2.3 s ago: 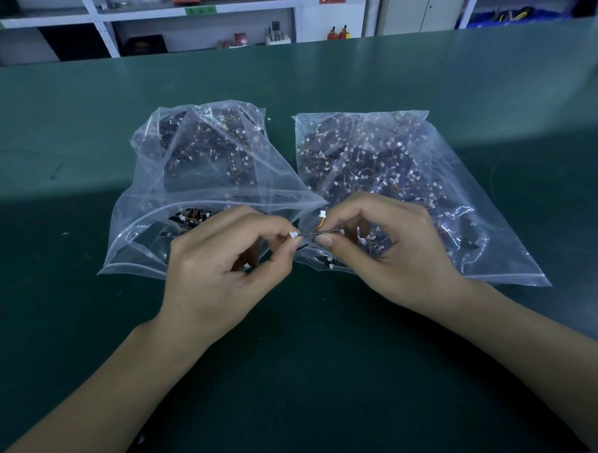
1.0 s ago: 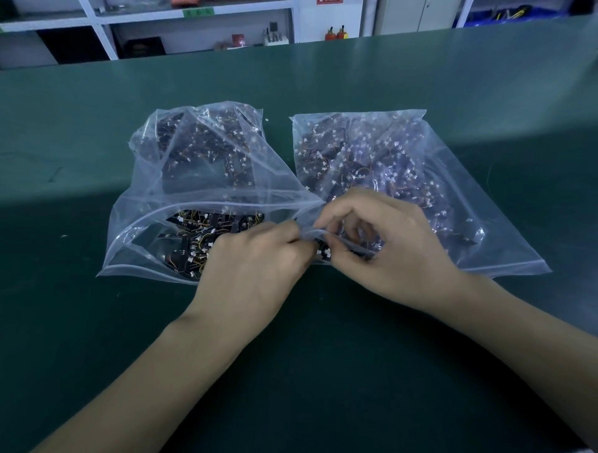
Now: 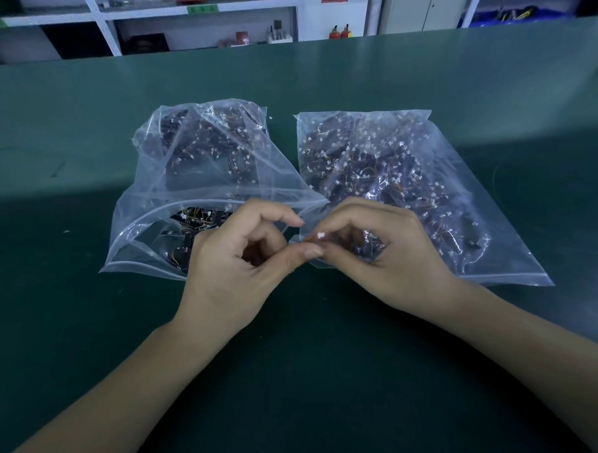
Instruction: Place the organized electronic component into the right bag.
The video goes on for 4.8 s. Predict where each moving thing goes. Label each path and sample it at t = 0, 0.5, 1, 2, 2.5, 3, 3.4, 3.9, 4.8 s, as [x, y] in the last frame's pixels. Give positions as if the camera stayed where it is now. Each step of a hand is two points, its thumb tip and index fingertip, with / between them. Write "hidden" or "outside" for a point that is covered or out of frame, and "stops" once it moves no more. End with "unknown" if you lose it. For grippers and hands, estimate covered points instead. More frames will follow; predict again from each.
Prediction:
small black wired component with white connector: [316, 238] [310, 226] [313, 225] [322, 239] [329, 246] [321, 251] hidden hidden hidden
small black wired component with white connector: hidden hidden hidden hidden hidden hidden hidden [242, 224] [306, 234]
left hand: [315, 242]/[298, 221] [297, 230]/[287, 231] [296, 230]/[290, 234] [294, 230]/[294, 232] [303, 227]/[295, 243] [307, 250]/[291, 269] [239, 224]/[238, 211] [234, 228]/[235, 231] [292, 232]/[293, 222]
right hand: [317, 245]/[317, 239] [325, 231]/[324, 224] [323, 230]/[325, 223] [344, 235]/[331, 206] [339, 218]/[332, 209] [334, 245]/[323, 235] [335, 248]/[320, 239] [323, 265]/[312, 242] [323, 237]/[320, 231]

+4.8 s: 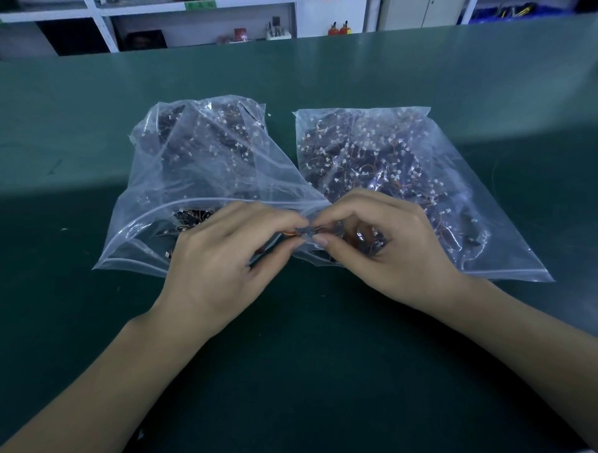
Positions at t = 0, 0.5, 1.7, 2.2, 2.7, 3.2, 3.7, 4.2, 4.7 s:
small black wired component with white connector: [305, 232] [304, 236] [314, 236] [332, 243] hidden hidden hidden hidden hidden
small black wired component with white connector: hidden hidden hidden hidden hidden hidden [264, 218] [307, 235] [307, 238]
left hand: [291, 229]/[292, 219] [297, 234]/[299, 223] [290, 229]/[293, 221] [301, 229]/[313, 241] [326, 251]/[321, 252] [242, 225]/[232, 222] [249, 220]/[245, 230] [284, 228]/[281, 239] [285, 233]/[280, 243]
right hand: [321, 234]/[319, 228] [320, 236]/[320, 234] [346, 233]/[336, 209] [338, 229]/[330, 212] [336, 236]/[323, 219] [337, 240]/[325, 232] [323, 236]/[324, 228] [323, 230]/[322, 235] [321, 235]/[321, 238]

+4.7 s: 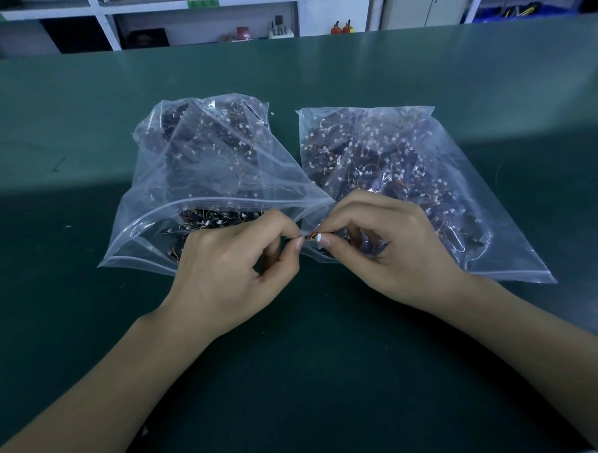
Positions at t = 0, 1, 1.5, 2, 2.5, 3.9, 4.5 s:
small black wired component with white connector: [311, 236] [324, 241] hidden hidden hidden hidden hidden
small black wired component with white connector: hidden hidden hidden hidden [255, 221] [308, 231] [308, 232]
left hand: [289, 232]/[284, 242] [300, 225]/[301, 239] [294, 244]/[289, 253] [270, 229]/[247, 229] [253, 219]/[252, 227] [292, 228]/[294, 237] [288, 229]/[293, 238]
right hand: [324, 234]/[325, 237] [338, 227]/[327, 216] [341, 237]/[327, 226] [340, 242]/[324, 228] [336, 253]/[322, 233] [326, 236]/[324, 236] [326, 237]/[322, 237]

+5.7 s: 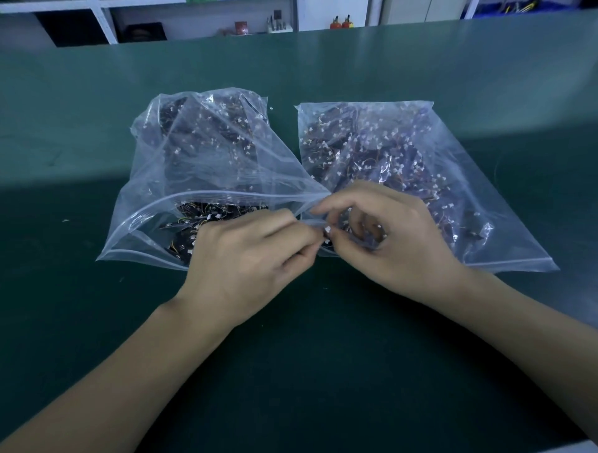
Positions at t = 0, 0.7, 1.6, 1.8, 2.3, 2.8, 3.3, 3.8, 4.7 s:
small black wired component with white connector: hidden hidden [257, 219] [260, 219] [268, 222] [314, 226] [306, 220] [309, 222] [311, 226]
left hand: [302, 217]/[301, 238] [282, 208]/[263, 234] [259, 227]/[260, 222] [265, 217]/[265, 212] [276, 219]/[268, 217] [294, 216]/[307, 204] [292, 215]/[290, 217] [296, 216]/[294, 223] [297, 220]/[296, 227]
right hand: [336, 228]/[321, 211] [332, 224]/[322, 209] [334, 229]/[321, 218] [333, 230]/[321, 218] [322, 234]/[319, 216] [324, 229]/[318, 223] [331, 221]/[327, 218] [329, 223]/[327, 225] [328, 224]/[328, 229]

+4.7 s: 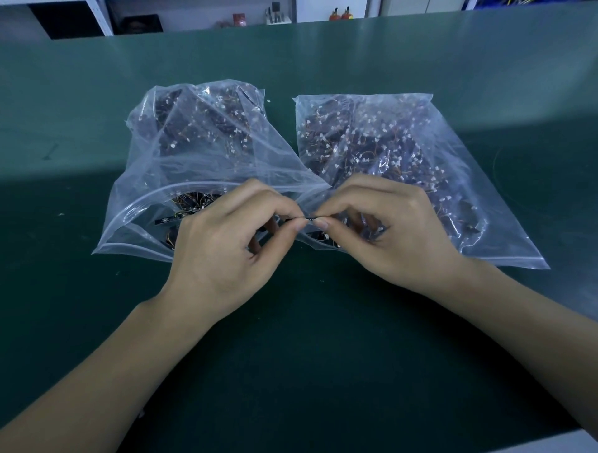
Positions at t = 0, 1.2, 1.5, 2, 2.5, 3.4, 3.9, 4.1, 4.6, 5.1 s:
small black wired component with white connector: [307, 219] [318, 227] [321, 227] [323, 227] hidden hidden hidden hidden hidden hidden
small black wired component with white connector: hidden hidden hidden hidden hidden [262, 211] [285, 213] [304, 210] stops
left hand: [293, 212]/[292, 220] [298, 221]/[300, 225] [301, 223]/[306, 218] [292, 214]/[299, 234] [316, 241]/[321, 238] [267, 213]/[258, 219] [272, 207]/[270, 210] [283, 213]/[282, 205] [290, 213]/[282, 213] [294, 216]/[287, 215]
right hand: [324, 216]/[324, 221] [342, 220]/[321, 200] [341, 203]/[327, 194] [333, 210]/[319, 204] [329, 217]/[317, 210] [329, 228]/[317, 211] [320, 218]/[312, 192] [325, 210]/[320, 199] [326, 213]/[331, 211] [327, 211]/[331, 211]

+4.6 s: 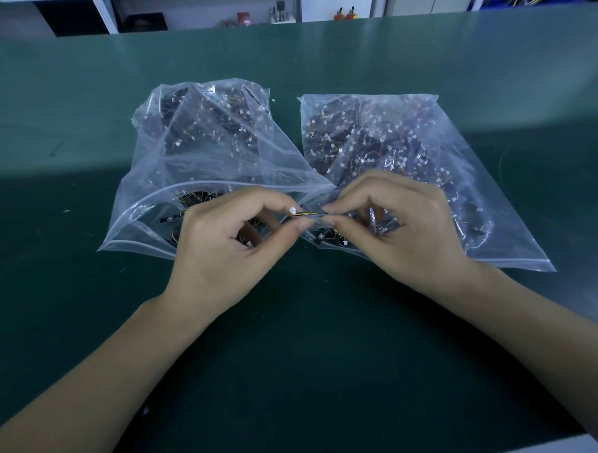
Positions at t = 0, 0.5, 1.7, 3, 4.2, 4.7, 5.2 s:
small black wired component with white connector: [309, 213] [311, 212] [316, 217] [316, 218] [329, 228] [330, 233] hidden
left hand: [296, 213]/[288, 213] [299, 215]/[293, 214] [300, 214]/[298, 216] [298, 211]/[296, 215] [313, 230]/[314, 234] [323, 232]/[309, 242] [249, 205]/[256, 201]
right hand: [332, 213]/[337, 211] [332, 211]/[336, 211] [332, 215]/[336, 214] [330, 217]/[337, 218] [345, 215]/[335, 207] [341, 223]/[330, 214] [340, 223]/[329, 212]

